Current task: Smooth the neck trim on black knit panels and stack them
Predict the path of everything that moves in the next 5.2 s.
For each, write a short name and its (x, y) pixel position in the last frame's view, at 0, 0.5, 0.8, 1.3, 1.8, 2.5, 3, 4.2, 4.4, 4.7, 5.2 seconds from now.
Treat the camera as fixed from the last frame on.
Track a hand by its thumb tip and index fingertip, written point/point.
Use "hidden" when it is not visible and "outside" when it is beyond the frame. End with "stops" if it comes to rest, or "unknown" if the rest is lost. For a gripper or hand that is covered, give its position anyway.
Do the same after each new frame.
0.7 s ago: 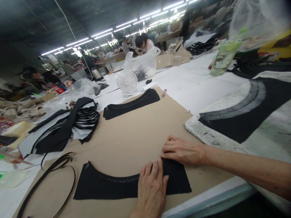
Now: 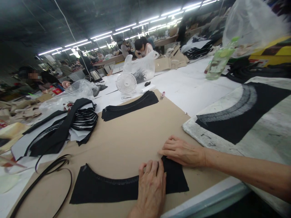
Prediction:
black knit panel with neck trim: (129, 191) (128, 190) (128, 191) (129, 190) (128, 191) (127, 191) (125, 190) (137, 185) (133, 186) (130, 185) (124, 195)
left hand: (162, 171)/(163, 160) (163, 170)/(166, 158) (164, 169)/(166, 157) (165, 168)/(166, 157) (165, 169)/(166, 156) (165, 171)/(166, 157) (147, 172)/(151, 160) (130, 193)/(127, 175) (125, 194)/(127, 178) (114, 190)/(115, 173) (88, 197)/(91, 181)
right hand: (169, 156)/(160, 155) (169, 155)/(165, 157) (171, 154)/(167, 157) (178, 150)/(164, 150) (179, 160)/(164, 155) (185, 158)/(166, 151) (172, 167)/(158, 159) unknown

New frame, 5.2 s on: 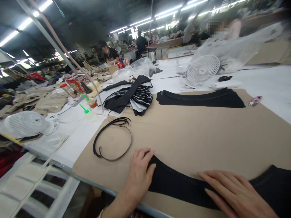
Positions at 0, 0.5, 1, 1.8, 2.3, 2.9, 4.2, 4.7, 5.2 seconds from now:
black knit panel with neck trim: (198, 193) (202, 196) (202, 200) (210, 205) (211, 204) (210, 205) (214, 210) (212, 205) (212, 206)
left hand: (151, 164)/(155, 153) (147, 161)/(148, 156) (151, 167)/(151, 164) (152, 172)/(152, 171) (153, 173)/(150, 174) (153, 177)/(149, 176) (153, 175)/(153, 175) (153, 171)/(153, 171) (152, 174)/(154, 173)
right hand: (210, 193)/(199, 177) (160, 166)/(155, 159) (156, 167)/(159, 171) (159, 169)/(155, 172) (160, 171)/(156, 177) (163, 177)/(158, 181) (162, 173)/(160, 180) (156, 164)/(157, 172) (160, 168)/(156, 174)

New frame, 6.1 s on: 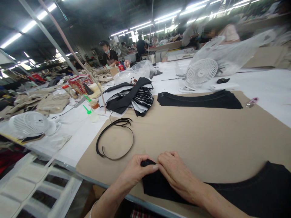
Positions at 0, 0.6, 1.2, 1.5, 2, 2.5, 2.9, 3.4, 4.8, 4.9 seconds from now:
black knit panel with neck trim: (215, 197) (214, 196) (192, 185) (189, 180) (192, 181) (197, 188) (193, 188) (196, 188) (200, 190) (199, 188)
left hand: (159, 168)/(157, 169) (152, 153)/(148, 167) (147, 148)/(144, 153) (147, 144)/(149, 137) (184, 179)/(191, 172) (218, 194)/(227, 189) (246, 193)/(259, 190) (252, 193)/(263, 188) (272, 187)/(270, 194) (276, 187)/(270, 194)
right hand: (159, 164)/(160, 172) (159, 162)/(162, 170) (209, 156)/(200, 155) (245, 177)/(234, 166) (251, 192)/(232, 173) outside/(262, 193) outside/(273, 192) outside/(278, 191) outside/(280, 188) outside/(282, 194)

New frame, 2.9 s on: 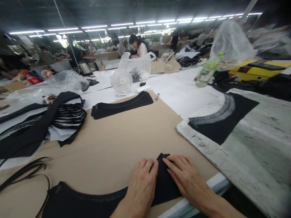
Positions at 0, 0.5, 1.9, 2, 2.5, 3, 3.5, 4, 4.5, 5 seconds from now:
black knit panel with neck trim: (114, 205) (115, 203) (116, 205) (113, 205) (115, 209) (116, 210) (116, 212) (118, 208) (118, 203) (120, 202)
left hand: (152, 172)/(158, 163) (155, 170)/(160, 160) (161, 158)/(161, 163) (161, 157)/(161, 163) (163, 162)/(169, 163) (163, 162)/(168, 165) (158, 160)/(162, 164) (159, 167)/(167, 166) (157, 171)/(166, 160) (159, 171)/(166, 158)
right hand: (172, 169)/(162, 161) (174, 167)/(164, 158) (171, 162)/(165, 155) (170, 162)/(165, 159) (170, 163)/(167, 168) (170, 164)/(166, 169) (171, 167)/(167, 172) (174, 162)/(170, 160) (177, 162)/(168, 160) (179, 166)/(169, 159)

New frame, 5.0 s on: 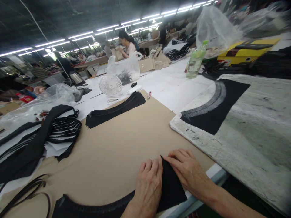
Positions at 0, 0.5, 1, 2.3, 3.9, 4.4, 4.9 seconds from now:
black knit panel with neck trim: (116, 210) (118, 206) (118, 207) outside (113, 169) (109, 108) (110, 108)
left hand: (155, 172)/(161, 157) (154, 175)/(161, 159) (155, 172)/(161, 158) (146, 163)/(154, 153) (95, 184)/(97, 178) (99, 113)/(98, 113) (107, 118)/(110, 114)
right hand: (173, 163)/(163, 158) (173, 163)/(164, 159) (173, 163)/(163, 159) (173, 164)/(164, 161) (151, 139)/(150, 140) (131, 97)/(132, 99) (133, 96)/(131, 94)

